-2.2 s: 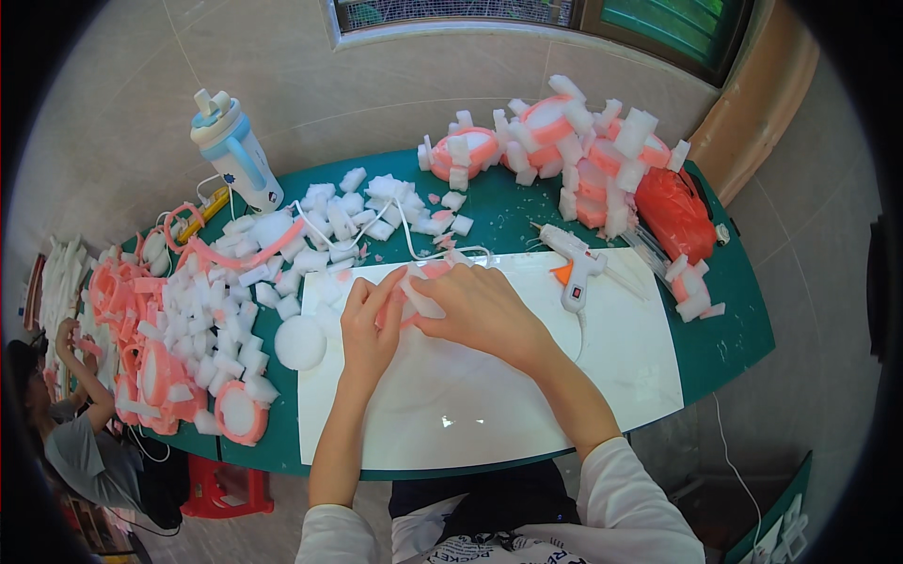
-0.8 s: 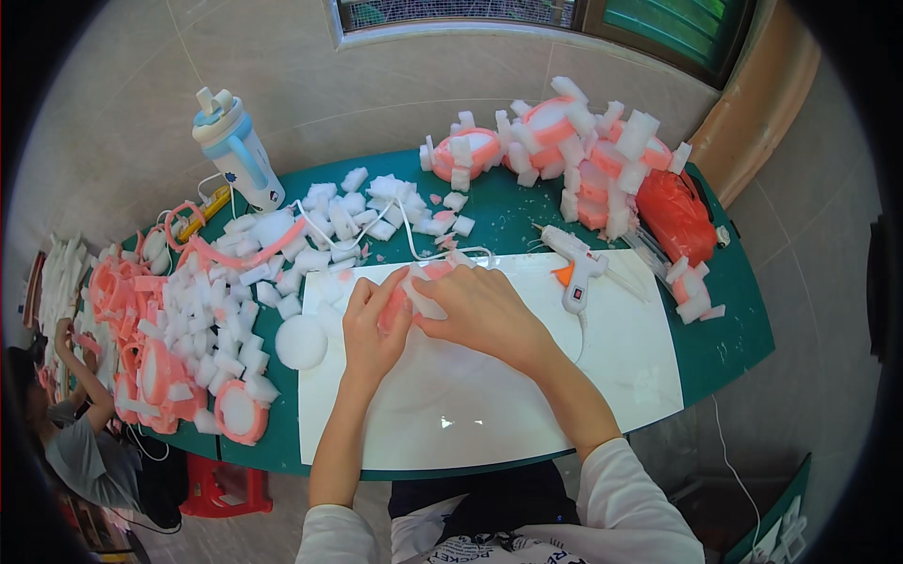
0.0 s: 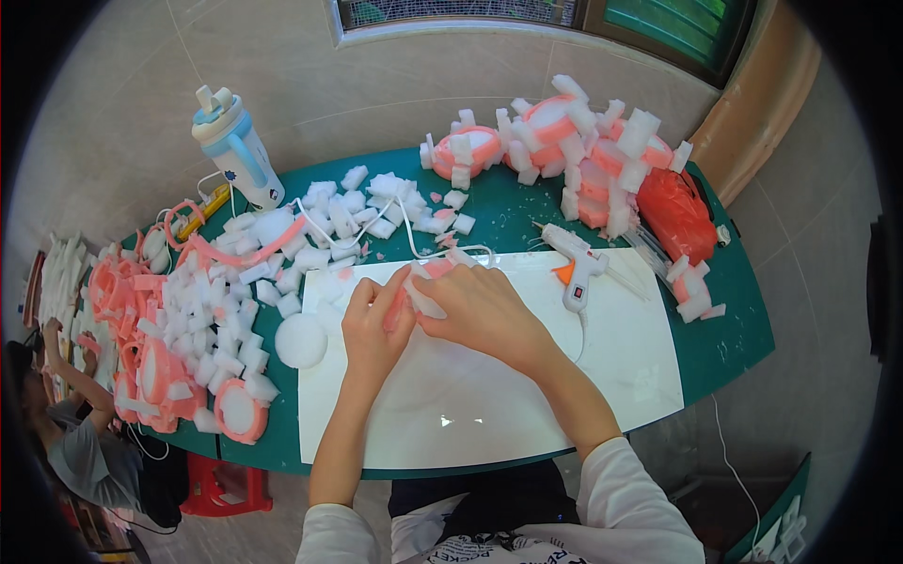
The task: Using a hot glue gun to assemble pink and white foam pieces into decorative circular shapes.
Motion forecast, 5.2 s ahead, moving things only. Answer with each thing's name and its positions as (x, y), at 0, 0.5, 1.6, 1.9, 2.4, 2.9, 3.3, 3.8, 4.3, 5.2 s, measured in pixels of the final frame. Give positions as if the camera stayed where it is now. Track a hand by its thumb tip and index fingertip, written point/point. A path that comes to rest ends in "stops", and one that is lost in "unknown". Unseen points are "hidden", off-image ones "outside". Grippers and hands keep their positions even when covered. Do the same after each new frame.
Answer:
left hand: (406, 304)/(405, 268) (406, 300)/(406, 268) (406, 299)/(408, 268) (406, 297)/(409, 266) (404, 296)/(410, 267) (407, 295)/(401, 281) (410, 298)/(406, 287) (407, 297)/(403, 290) (401, 298)/(398, 291) (325, 280)/(336, 286)
right hand: (422, 318)/(415, 280) (423, 315)/(418, 281) (425, 317)/(419, 282) (427, 317)/(427, 289) (426, 319)/(428, 293) (425, 317)/(420, 280) (426, 318)/(420, 282) (425, 319)/(419, 282) (430, 315)/(422, 279) (429, 324)/(429, 289)

